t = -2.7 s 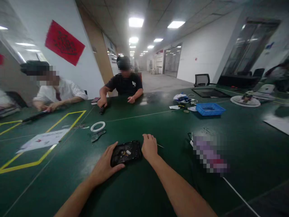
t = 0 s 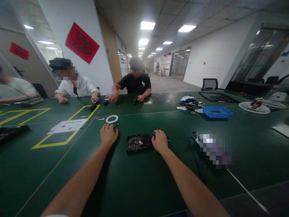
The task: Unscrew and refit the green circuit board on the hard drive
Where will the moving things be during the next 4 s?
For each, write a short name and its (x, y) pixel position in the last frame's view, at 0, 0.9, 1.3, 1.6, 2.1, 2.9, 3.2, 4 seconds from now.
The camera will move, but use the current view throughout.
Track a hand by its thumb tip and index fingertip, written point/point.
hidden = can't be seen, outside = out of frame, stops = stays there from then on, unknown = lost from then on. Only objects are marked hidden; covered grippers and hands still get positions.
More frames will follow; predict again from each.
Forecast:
green circuit board: (116, 125) (117, 124) (115, 120) (116, 117) (135, 132) (154, 131) stops
dark-handled screwdriver: (168, 140) (167, 138) (167, 138) (167, 138) (159, 137) (165, 144) stops
left hand: (117, 129)/(114, 124) (114, 127)/(115, 124) (111, 124)/(112, 122) (112, 121)/(113, 117) (130, 137)/(133, 132) (134, 139)/(135, 132) (135, 140)/(132, 132) (140, 150)/(136, 132)
right hand: (154, 135)/(154, 131) (154, 135)/(154, 131) (154, 135)/(153, 131) (155, 134)/(153, 131) (152, 131)/(151, 130) (156, 131)/(156, 127) stops

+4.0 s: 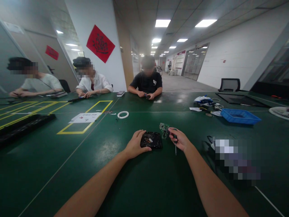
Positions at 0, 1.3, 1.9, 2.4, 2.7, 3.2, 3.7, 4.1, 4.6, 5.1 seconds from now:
green circuit board: (164, 131) (160, 135) (159, 136) (156, 138) stops
dark-handled screwdriver: (175, 144) (172, 147) (172, 147) (169, 149) (169, 149) (170, 149) (171, 148) (172, 150) (172, 149) (176, 154)
left hand: (150, 149)/(146, 130) (151, 148)/(147, 131) (151, 147)/(148, 131) (151, 147)/(148, 131) (150, 147)/(149, 132) (151, 147)/(155, 137) (150, 147)/(154, 139) (151, 147)/(154, 140) (151, 147)/(156, 142) (151, 146)/(153, 142)
right hand: (169, 129)/(170, 129) (162, 134)/(164, 133) (162, 134)/(163, 131) (160, 136)/(161, 126) (160, 137)/(160, 128) (160, 137)/(160, 128) (160, 136)/(161, 128) (160, 136)/(161, 129) (160, 136)/(161, 131) (157, 139)/(160, 128)

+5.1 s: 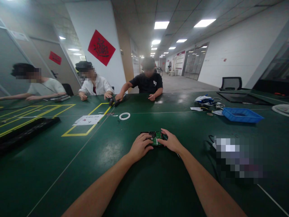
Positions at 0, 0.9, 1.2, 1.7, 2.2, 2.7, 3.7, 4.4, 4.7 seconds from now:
green circuit board: (157, 139) (158, 140) (158, 140) (158, 140) (158, 140) (158, 140) (158, 140) (163, 141) (162, 142)
dark-handled screwdriver: (177, 154) (178, 155) (178, 156) (177, 154) (174, 148) (168, 136) (175, 146) (176, 148) (179, 153)
left hand: (153, 147)/(154, 143) (128, 133)/(129, 131) (129, 135)/(132, 133) (129, 134)/(130, 133) (141, 130)/(144, 128) (158, 132)/(159, 130) (158, 138)/(157, 133) (163, 155)/(164, 146) (157, 153)/(162, 147)
right hand: (159, 139)/(161, 129) (160, 138)/(161, 130) (160, 138)/(161, 130) (162, 136)/(163, 130) (163, 132)/(164, 134) (160, 134)/(160, 134) (166, 134)/(165, 134) (166, 133)/(166, 135) (164, 136)/(164, 138)

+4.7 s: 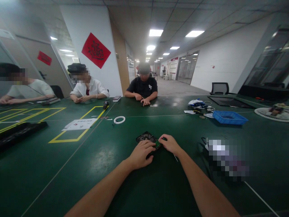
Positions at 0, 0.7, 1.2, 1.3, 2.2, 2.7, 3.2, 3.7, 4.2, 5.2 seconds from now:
dark-handled screwdriver: (174, 155) (173, 138) (172, 128) (167, 129) (169, 127) (165, 128) stops
left hand: (152, 156)/(157, 150) (152, 155)/(156, 149) (149, 152)/(155, 145) (149, 151)/(155, 144) stops

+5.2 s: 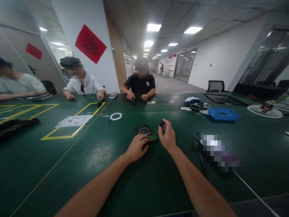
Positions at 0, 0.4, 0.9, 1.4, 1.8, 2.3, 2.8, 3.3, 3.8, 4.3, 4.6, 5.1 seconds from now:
left hand: (147, 146)/(152, 141) (147, 146)/(151, 141) (147, 146)/(152, 140) (147, 146)/(151, 141) (147, 146)/(151, 141) (147, 146)/(151, 141) (147, 146)/(151, 141) (147, 146)/(151, 140) (147, 146)/(151, 140) (147, 146)/(151, 141) (148, 145)/(151, 140) (145, 144)/(144, 136)

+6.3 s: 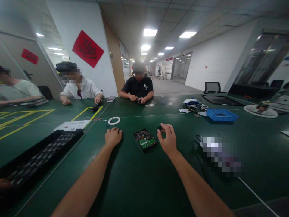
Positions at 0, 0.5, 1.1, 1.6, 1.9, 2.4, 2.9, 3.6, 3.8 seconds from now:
left hand: (121, 131)/(120, 131) (119, 133)/(119, 132) (121, 133)/(120, 130) (122, 129)/(118, 128) (120, 129)/(119, 130) (119, 129)/(119, 129) (121, 130)/(120, 130) (133, 135)/(133, 135) (141, 140)/(141, 140)

